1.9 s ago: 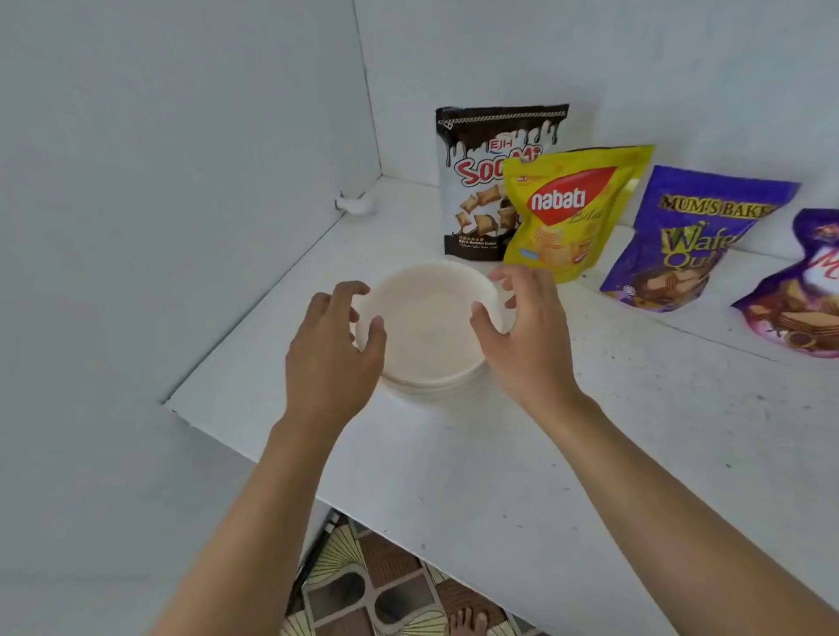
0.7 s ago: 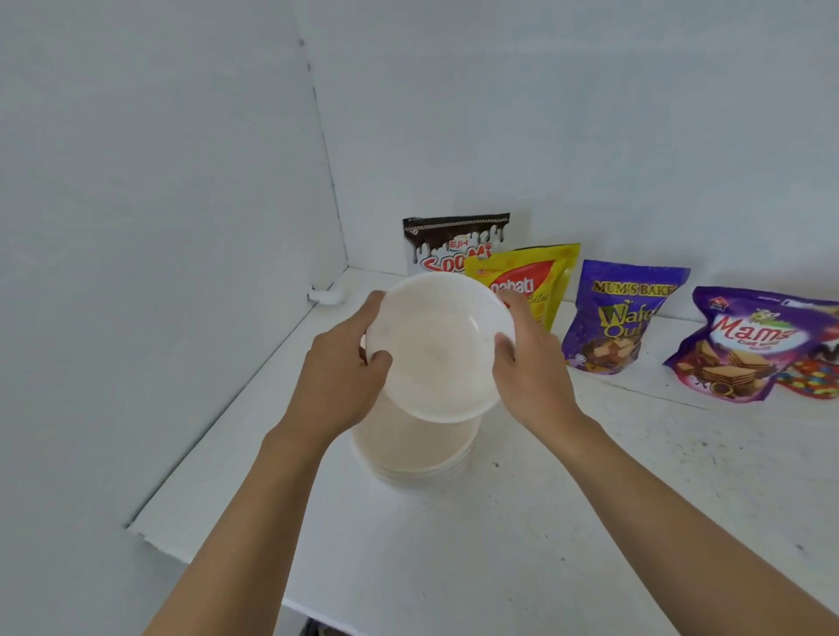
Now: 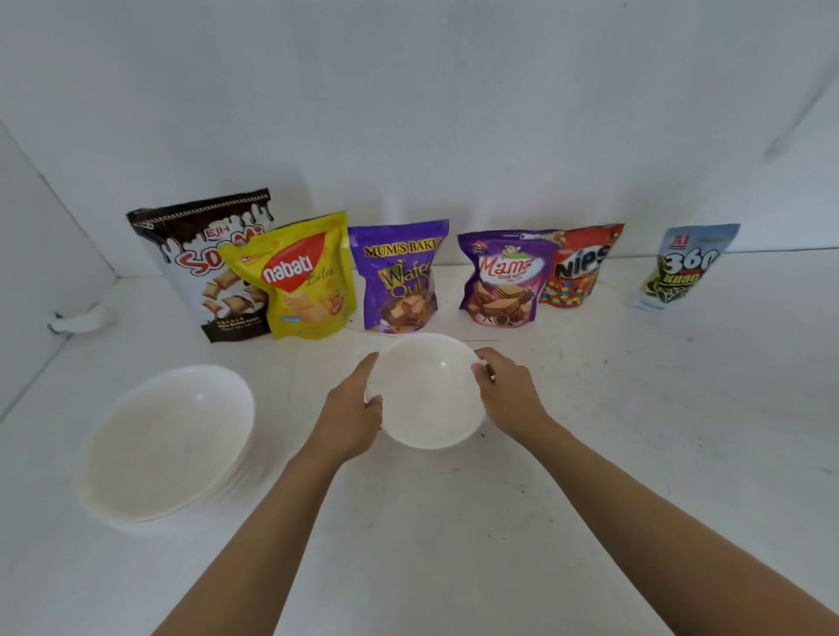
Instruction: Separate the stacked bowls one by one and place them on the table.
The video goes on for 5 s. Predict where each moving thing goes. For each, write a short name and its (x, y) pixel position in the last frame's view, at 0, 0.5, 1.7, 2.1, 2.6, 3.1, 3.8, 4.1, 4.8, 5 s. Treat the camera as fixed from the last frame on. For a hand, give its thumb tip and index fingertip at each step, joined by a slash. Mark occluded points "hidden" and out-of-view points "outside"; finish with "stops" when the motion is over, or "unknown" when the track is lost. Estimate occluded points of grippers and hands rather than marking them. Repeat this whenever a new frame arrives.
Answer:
shallow white bowl: (168, 441) (168, 441) (180, 439) (183, 371) (474, 325) (582, 365) (573, 375) stops
left hand: (376, 397)/(376, 350) (370, 386)/(359, 351) (107, 467)/(92, 430) (83, 391)/(84, 348) (414, 326)/(426, 294) (545, 364)/(544, 340) (560, 343)/(546, 333) (510, 296)/(504, 315) (130, 455)/(104, 442) (126, 476)/(105, 455)
right hand: (477, 361)/(469, 356) (456, 360)/(459, 333) (242, 407)/(227, 378) (257, 344)/(240, 322) (543, 311)/(530, 296) (644, 354)/(629, 338) (634, 337)/(626, 325) (592, 294)/(592, 300) (243, 401)/(246, 389) (212, 430)/(218, 395)

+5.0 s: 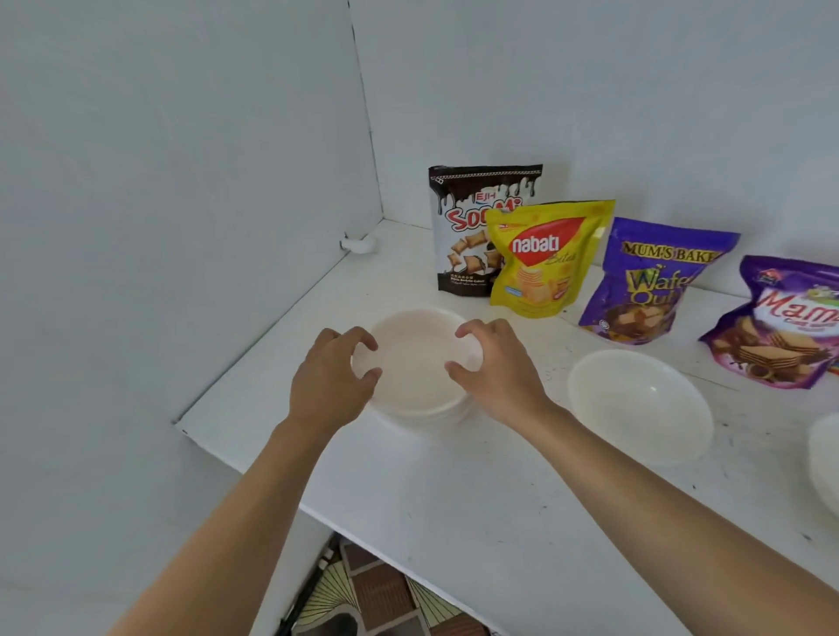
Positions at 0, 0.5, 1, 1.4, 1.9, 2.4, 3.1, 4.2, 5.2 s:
shallow white bowl: (417, 361) (423, 353) (543, 292) outside outside outside outside stops
left hand: (382, 367)/(374, 346) (370, 364)/(374, 327) (478, 295)/(489, 247) (795, 356)/(816, 295) outside outside outside (410, 401)/(403, 409) (444, 431)/(388, 344)
right hand: (446, 359)/(456, 333) (471, 359)/(467, 321) (616, 307)/(609, 284) outside outside outside outside (463, 398)/(446, 387) (443, 405)/(452, 416)

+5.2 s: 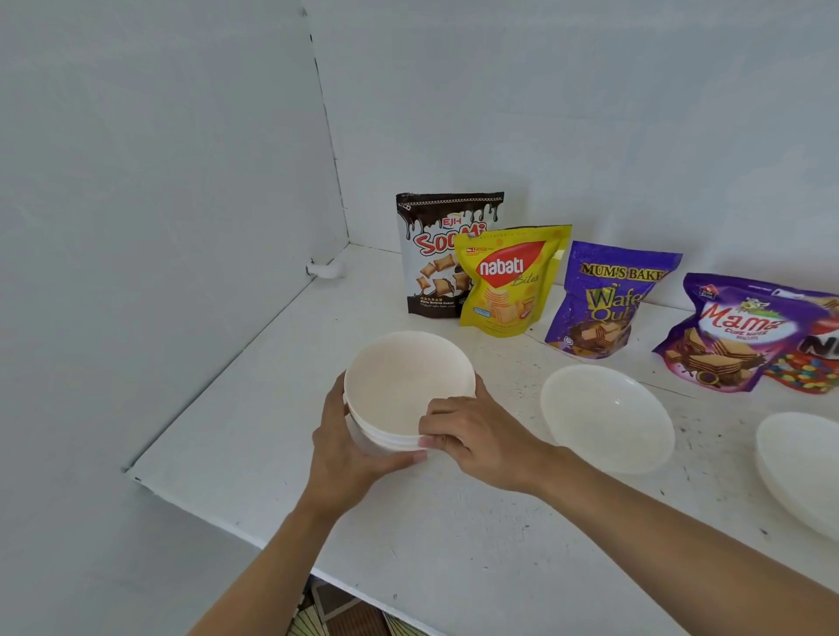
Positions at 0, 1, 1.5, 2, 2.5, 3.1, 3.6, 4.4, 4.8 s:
deep white bowl: (409, 388) (424, 383) (432, 382) (445, 380) (463, 354) (609, 373) (690, 546) (634, 573) (634, 573)
left hand: (425, 457)/(363, 371) (443, 448)/(377, 363) (459, 446)/(387, 362) (453, 444)/(397, 357) (429, 384)/(395, 338) (533, 325)/(541, 321) (601, 510)/(621, 479) (548, 478)/(551, 471) (408, 376)/(398, 357)
right hand: (423, 430)/(432, 441) (442, 428)/(472, 416) (445, 412)/(475, 413) (477, 391)/(498, 403) (509, 357)/(517, 367) (661, 426)/(677, 424) (791, 564)/(766, 526) (672, 514)/(681, 489) (523, 386)/(530, 371)

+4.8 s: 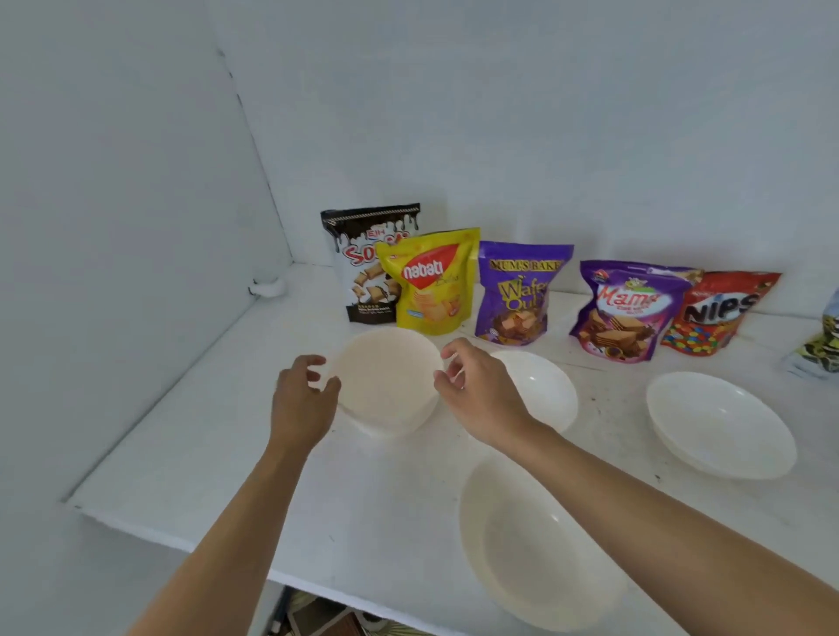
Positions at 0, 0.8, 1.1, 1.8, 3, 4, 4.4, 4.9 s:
deep white bowl: (385, 376) (389, 375) (381, 375) (386, 369) (779, 426) outside stops
deep white bowl: hidden hidden hidden (367, 409) (384, 376) stops
left hand: (336, 374)/(327, 358) (380, 429)/(344, 359) (391, 435)/(347, 360) (380, 428)/(340, 353) (678, 424)/(693, 356) (790, 535)/(773, 498) (588, 386)/(591, 397) (357, 354)/(358, 349)
right hand: (434, 371)/(442, 357) (430, 341)/(433, 337) (424, 343)/(425, 337) (426, 340)/(417, 322) outside outside (686, 396)/(695, 397) (419, 348)/(420, 337)

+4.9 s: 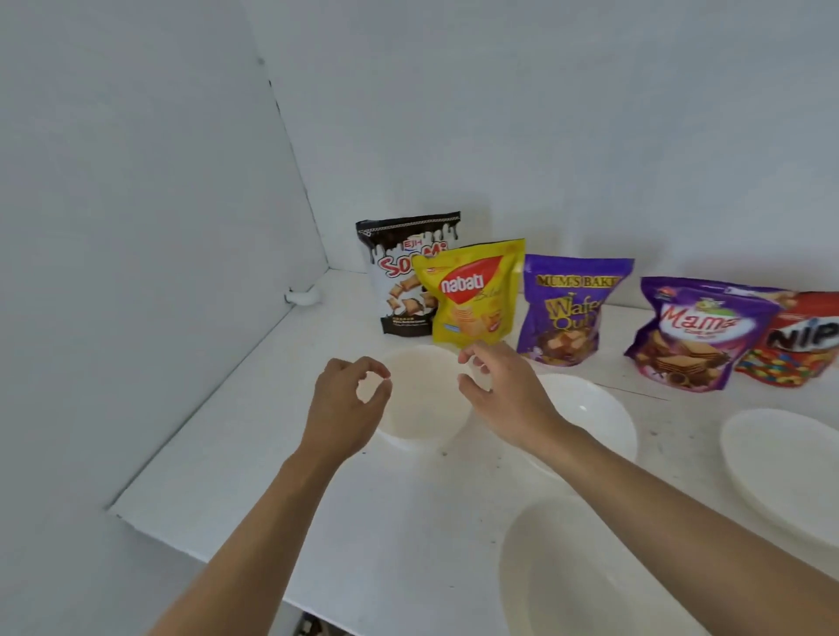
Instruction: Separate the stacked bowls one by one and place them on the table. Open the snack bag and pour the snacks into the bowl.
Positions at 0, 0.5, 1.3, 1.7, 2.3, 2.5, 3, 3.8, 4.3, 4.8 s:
deep white bowl: (419, 396) (412, 395) outside outside outside outside outside outside hidden hidden
left hand: (390, 378)/(391, 373) (365, 401)/(387, 377) (745, 408)/(823, 357) outside outside outside outside outside (642, 598)/(669, 616) (415, 379)/(423, 397)
right hand: (457, 375)/(458, 362) (464, 394)/(453, 378) outside outside outside outside outside outside (780, 563)/(795, 578) (502, 381)/(507, 389)

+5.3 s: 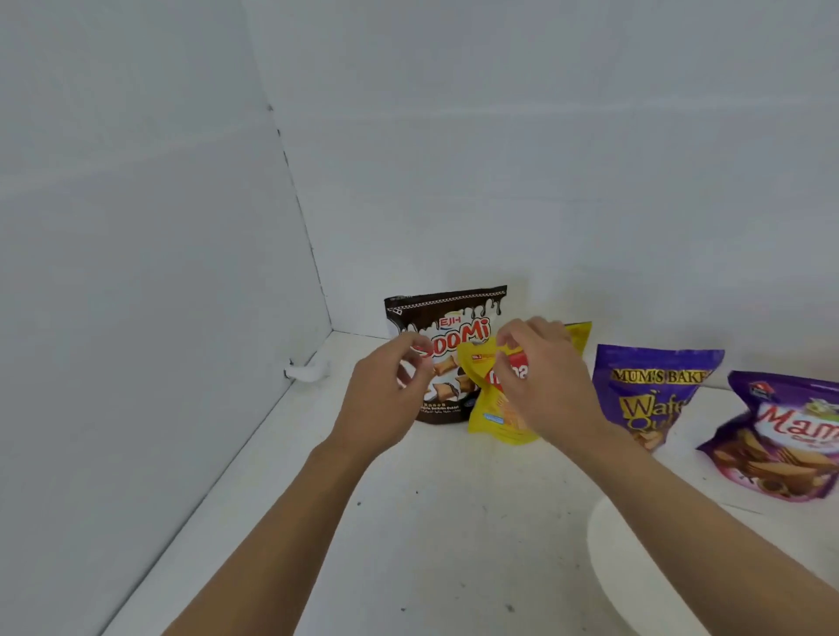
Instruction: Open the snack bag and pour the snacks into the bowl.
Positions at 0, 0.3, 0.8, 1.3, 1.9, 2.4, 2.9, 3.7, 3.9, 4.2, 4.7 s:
brown and white SooMi snack bag: (443, 354) (443, 354) (441, 348) (430, 357) (359, 432) (414, 533) (446, 567) (448, 571) (455, 579) (471, 592) (503, 617)
left hand: (430, 355)/(436, 346) (469, 347)/(473, 329) (430, 310)/(428, 289) (404, 295)/(403, 302) (317, 347)/(314, 358) (386, 464)/(379, 481) (416, 511)/(439, 510) (443, 491)/(460, 512) (454, 495)/(471, 527) (463, 515)/(492, 537) (488, 574)/(493, 528)
right hand: (501, 354)/(500, 348) (510, 345)/(507, 332) (473, 312)/(476, 281) (468, 299)/(465, 297) (395, 347)/(397, 347) (470, 442)/(472, 434) (492, 509)/(488, 479) (464, 512)/(466, 465) (471, 516)/(473, 469) (499, 532)/(502, 486) (510, 529)/(504, 484)

